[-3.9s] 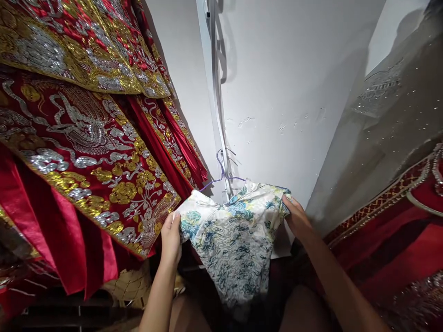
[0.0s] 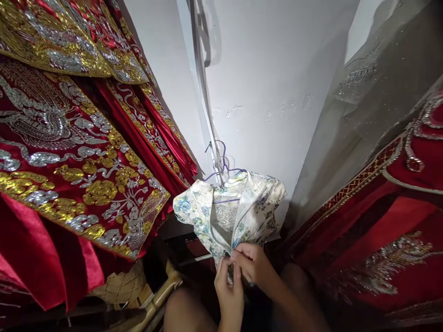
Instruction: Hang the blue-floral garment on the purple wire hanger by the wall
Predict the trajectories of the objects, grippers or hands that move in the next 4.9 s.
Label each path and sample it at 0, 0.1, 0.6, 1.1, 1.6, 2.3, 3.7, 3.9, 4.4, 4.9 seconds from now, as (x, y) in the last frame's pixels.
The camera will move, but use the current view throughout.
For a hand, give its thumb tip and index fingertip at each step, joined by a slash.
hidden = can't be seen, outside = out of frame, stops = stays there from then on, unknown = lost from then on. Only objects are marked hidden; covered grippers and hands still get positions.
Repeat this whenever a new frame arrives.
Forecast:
blue-floral white garment: (230, 219) (230, 217) (230, 227) (220, 220) (223, 223) (222, 218) (223, 218) (224, 217) (226, 218) (229, 214)
left hand: (238, 267)/(241, 271) (239, 264)/(243, 272) (225, 236)/(220, 224) (175, 205)/(180, 207) (172, 256)/(169, 258) (218, 260)/(217, 254) unknown
right hand: (230, 252)/(235, 265) (233, 231)/(236, 242) (231, 204)/(231, 212) (231, 223)/(235, 233) (246, 232)/(252, 245) (236, 241)/(241, 253) (236, 246)/(242, 258) (236, 247)/(240, 258) (238, 247)/(242, 259) (240, 246)/(244, 258)

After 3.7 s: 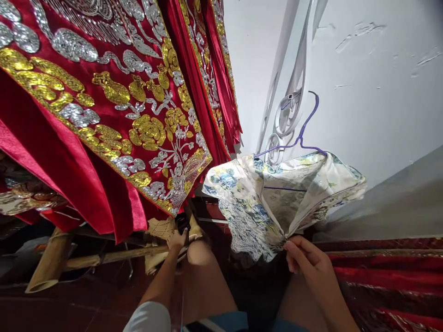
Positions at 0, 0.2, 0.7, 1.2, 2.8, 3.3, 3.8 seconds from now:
blue-floral white garment: (270, 201) (271, 200) (273, 202) (285, 200) (303, 247) (303, 264) (281, 261)
right hand: (286, 241)/(285, 253) (285, 241)/(283, 252) (286, 242)/(285, 254) (292, 243)/(292, 256) (307, 255)/(312, 270) unknown

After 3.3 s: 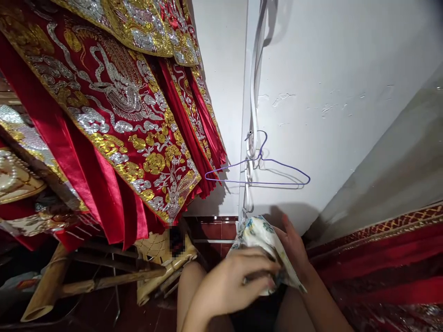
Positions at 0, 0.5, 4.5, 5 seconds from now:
blue-floral white garment: (264, 247) (255, 254) hidden hidden
left hand: (275, 278)/(285, 264) (234, 263)/(219, 265) unknown

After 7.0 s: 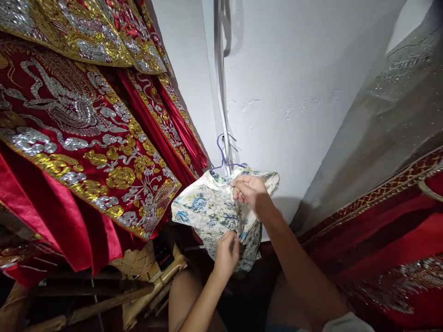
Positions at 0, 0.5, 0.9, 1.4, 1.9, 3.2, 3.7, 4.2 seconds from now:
blue-floral white garment: (225, 212) (229, 216) (232, 206) (258, 237) (237, 258) (228, 228) (235, 225) (238, 227)
left hand: (241, 239)/(240, 245) (213, 181)/(215, 185) unknown
right hand: (233, 184)/(233, 189) (228, 197)/(232, 203) (232, 233)/(236, 237) (256, 226)/(250, 236) (237, 225)/(239, 222) (267, 181)/(268, 168) (275, 190)/(274, 188) (285, 189)/(274, 184)

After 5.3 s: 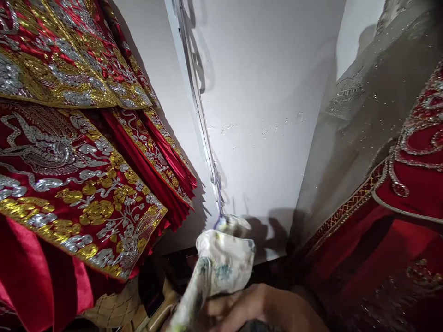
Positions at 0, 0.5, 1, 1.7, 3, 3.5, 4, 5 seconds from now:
blue-floral white garment: hidden (198, 246) (214, 252) (217, 243) (232, 249) (224, 232) (250, 290) (223, 258)

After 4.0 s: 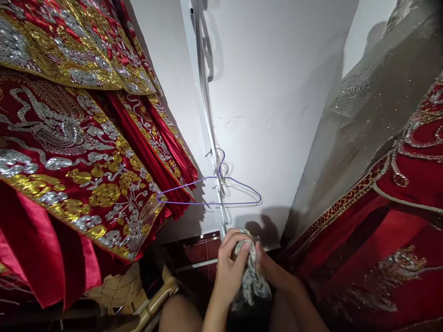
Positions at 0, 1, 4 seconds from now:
blue-floral white garment: (251, 272) (225, 243) (212, 238)
left hand: (246, 241)/(249, 245) (170, 222)/(176, 215) unknown
right hand: (248, 248)/(243, 254) (258, 211)/(268, 220) (232, 260)/(235, 272)

